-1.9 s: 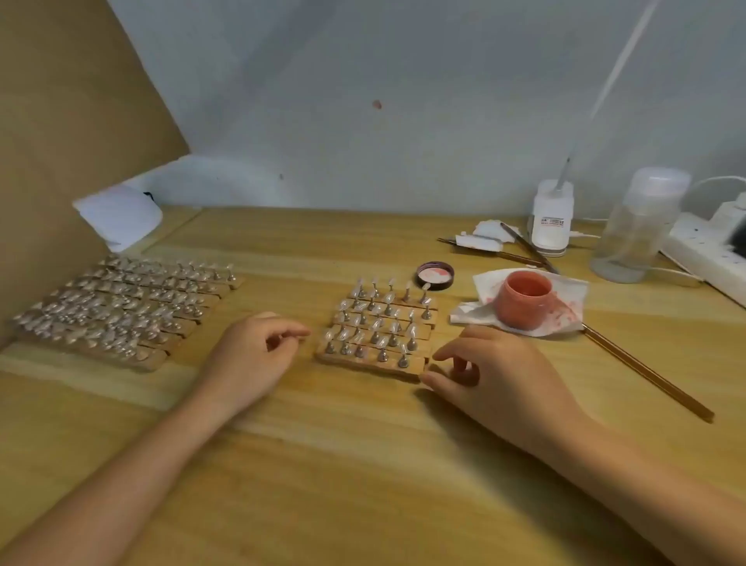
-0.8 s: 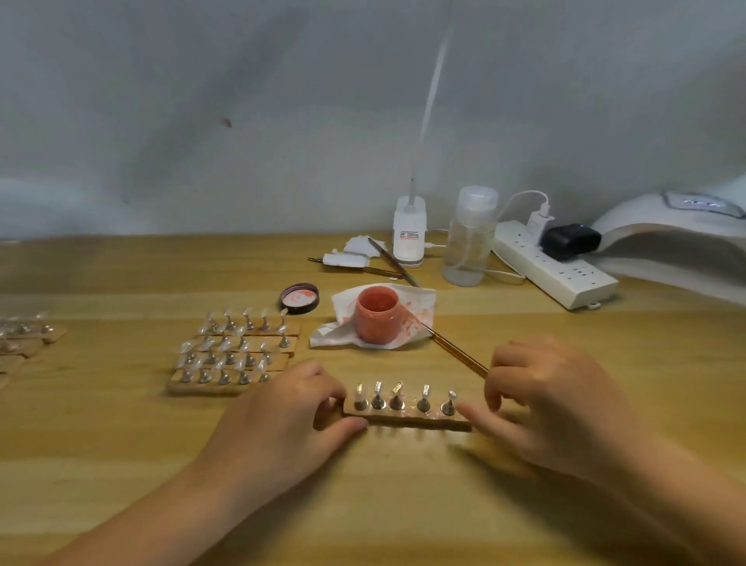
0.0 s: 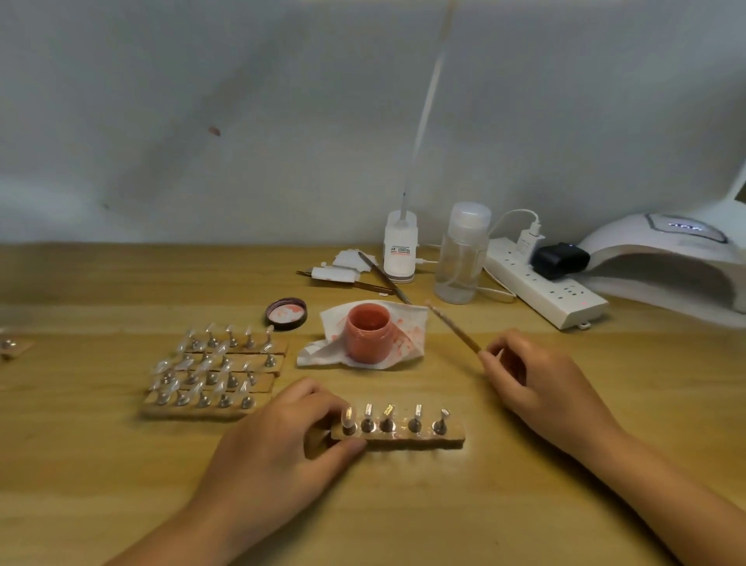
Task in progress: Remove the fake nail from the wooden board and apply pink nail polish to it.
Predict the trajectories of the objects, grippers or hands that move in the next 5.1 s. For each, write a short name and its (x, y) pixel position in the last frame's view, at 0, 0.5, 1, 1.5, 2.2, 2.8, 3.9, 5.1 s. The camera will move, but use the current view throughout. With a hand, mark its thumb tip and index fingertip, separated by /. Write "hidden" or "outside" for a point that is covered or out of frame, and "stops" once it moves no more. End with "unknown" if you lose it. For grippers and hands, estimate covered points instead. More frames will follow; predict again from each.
wooden nail holder strip: (396, 432) (416, 408) (403, 400) (403, 400) (403, 398) (405, 399) (409, 388) (414, 394)
brown-handled nail brush: (483, 354) (528, 312) (561, 342) (487, 264) (387, 277) (439, 262) (486, 271) (561, 386)
fake nail on metal stand: (349, 421) (349, 421) (349, 421) (349, 421) (349, 421) (349, 421) (363, 369) (406, 414)
left hand: (372, 448)/(359, 431) (400, 411)/(388, 381) (385, 404)/(379, 386) (385, 400)/(379, 380) (387, 404)/(381, 381) (388, 402)/(380, 377) (392, 391)/(382, 374) (406, 418)/(414, 402)
right hand: (474, 355)/(475, 354) (522, 330)/(507, 306) (545, 304)/(511, 307) (425, 247)/(438, 268) (353, 281)/(370, 291) (395, 248)/(420, 272) (450, 239)/(462, 269) (490, 330)/(481, 356)

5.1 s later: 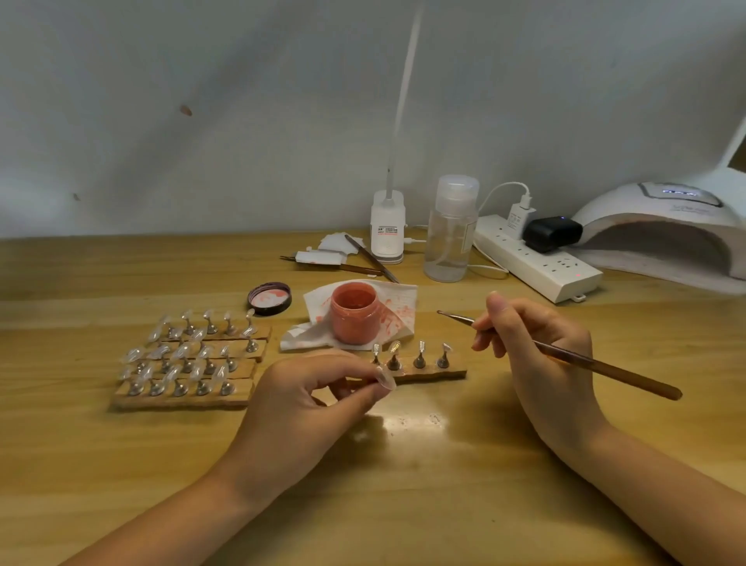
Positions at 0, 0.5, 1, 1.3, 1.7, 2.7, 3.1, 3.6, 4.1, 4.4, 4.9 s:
brown-handled nail brush: (557, 352) (527, 401) (510, 402) (519, 401) (513, 389) (523, 393) (518, 396) (510, 392) (506, 391) (527, 394) (518, 393)
right hand: (479, 296)/(472, 326) (469, 334)/(429, 381) (450, 338)/(416, 383) (455, 340)/(420, 394) (449, 335)/(420, 382) (461, 341)/(428, 392) (444, 344)/(420, 398) (443, 342)/(418, 393) (439, 340)/(417, 389) (459, 340)/(429, 401) (446, 341)/(422, 400)

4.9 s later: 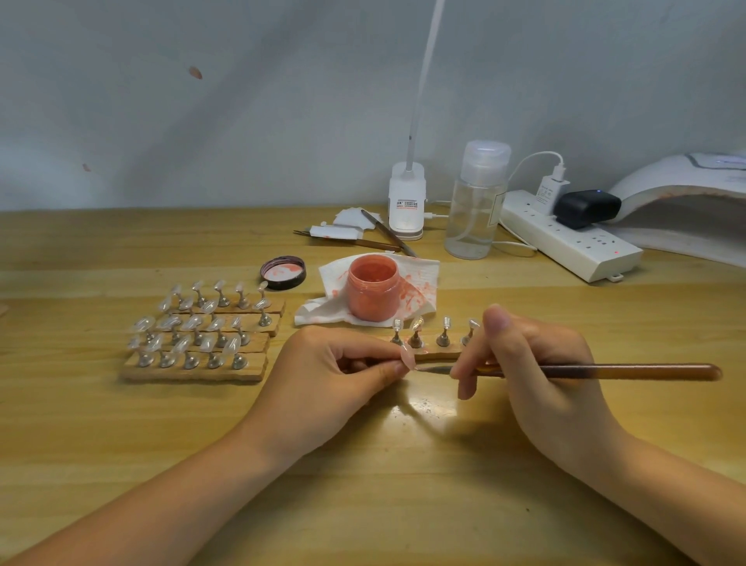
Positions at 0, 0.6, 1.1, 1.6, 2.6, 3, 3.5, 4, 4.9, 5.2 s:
brown-handled nail brush: (564, 371) (577, 368) (568, 386) (566, 378) (553, 373) (574, 375) (566, 381) (553, 377) (554, 282) (502, 274)
left hand: (410, 367)/(426, 359) (419, 370)/(416, 366) (412, 371)/(417, 364) (412, 370)/(410, 366) stops
right hand: (482, 312)/(450, 377) (501, 308)/(461, 368) (490, 317)/(449, 390) (487, 320)/(447, 380) (469, 319)/(442, 363) (492, 311)/(455, 366) (486, 317)/(445, 380) (473, 316)/(438, 373) (500, 234)/(470, 273) (452, 239)/(434, 284)

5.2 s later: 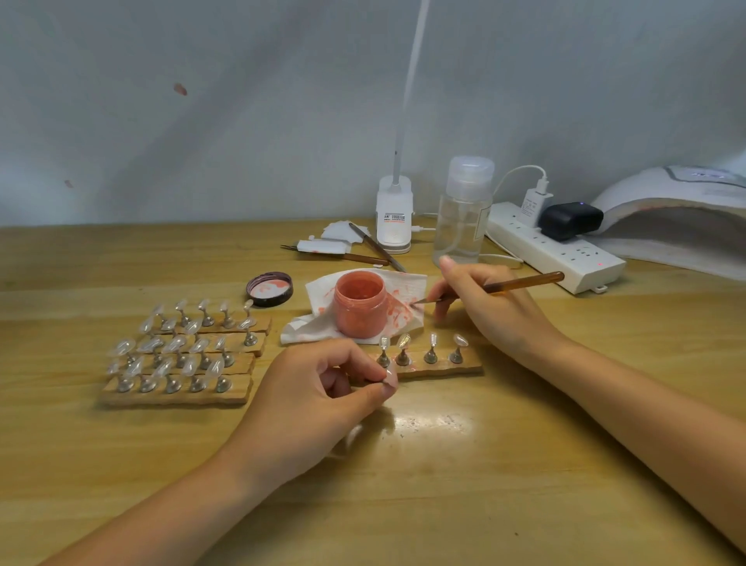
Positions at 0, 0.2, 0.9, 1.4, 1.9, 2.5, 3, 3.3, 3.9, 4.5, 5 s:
brown-handled nail brush: (487, 289) (491, 291) (549, 316) (527, 338) (514, 352) (557, 370) (561, 392) (554, 393) (548, 391) (539, 392) (545, 396)
right hand: (438, 255)/(421, 300) (439, 258)/(425, 306) (507, 262)/(465, 316) (454, 319)/(464, 329) (436, 340)/(464, 358) (461, 325)/(485, 359) (463, 339)/(444, 396) (456, 342)/(438, 403) (438, 328)/(433, 384) (449, 336)/(430, 387) (437, 332)/(431, 395)

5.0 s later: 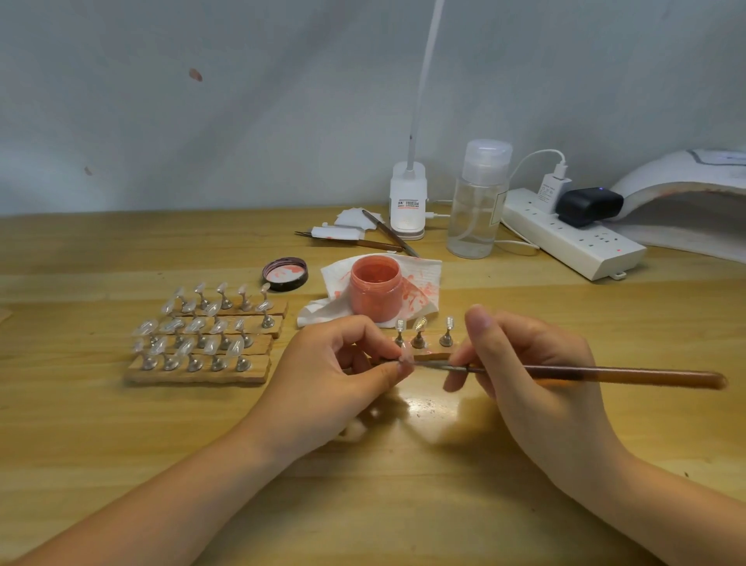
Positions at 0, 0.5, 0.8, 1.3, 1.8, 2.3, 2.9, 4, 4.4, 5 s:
brown-handled nail brush: (567, 373) (567, 368) (562, 363) (585, 361) (568, 365) (604, 350) (615, 317) (626, 314) (610, 305) (446, 197)
fake nail on metal stand: (407, 357) (406, 355) (405, 356) (404, 348) (408, 352) (375, 316) (383, 334) (380, 343) stops
fake nail on metal stand: (400, 333) (400, 333) (400, 333) (400, 333) (400, 333) (400, 333) (400, 333) (405, 333) (395, 337) (365, 314)
left hand: (415, 366)/(413, 357) (416, 362)/(411, 353) (415, 367)/(410, 362) (421, 365)/(413, 348) (421, 362)/(428, 356) (386, 328)/(392, 321) (394, 340)/(398, 336) (417, 339)/(417, 337) (407, 344)/(411, 340) (382, 337)/(391, 324)
right hand: (457, 310)/(449, 374) (475, 313)/(454, 379) (470, 306)/(448, 352) (492, 292)/(467, 347) (482, 308)/(454, 350) (566, 280)/(510, 354) (561, 253)/(511, 301) (554, 257)/(513, 309) (540, 253)/(529, 281) (372, 186)/(410, 223)

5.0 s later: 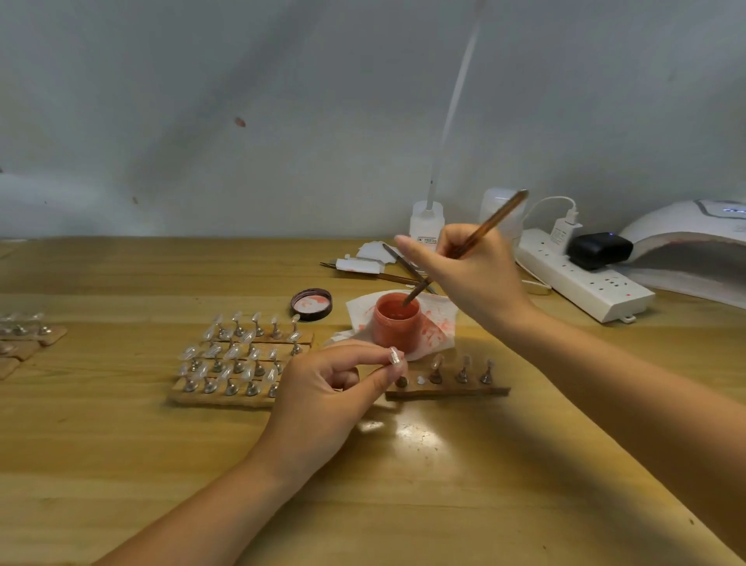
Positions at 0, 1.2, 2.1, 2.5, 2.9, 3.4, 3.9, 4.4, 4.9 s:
brown-handled nail brush: (465, 247) (482, 249) (551, 376) (537, 380) (558, 394) stops
fake nail on metal stand: (394, 356) (395, 354) (404, 363) (405, 366) stops
right hand: (398, 235)/(431, 269) (435, 225)/(456, 267) (463, 319)/(446, 352) (454, 328)/(438, 361) (476, 337)/(452, 370) (481, 333)/(456, 376) (483, 328)/(455, 372) (476, 335)/(450, 378) (481, 330)/(455, 376)

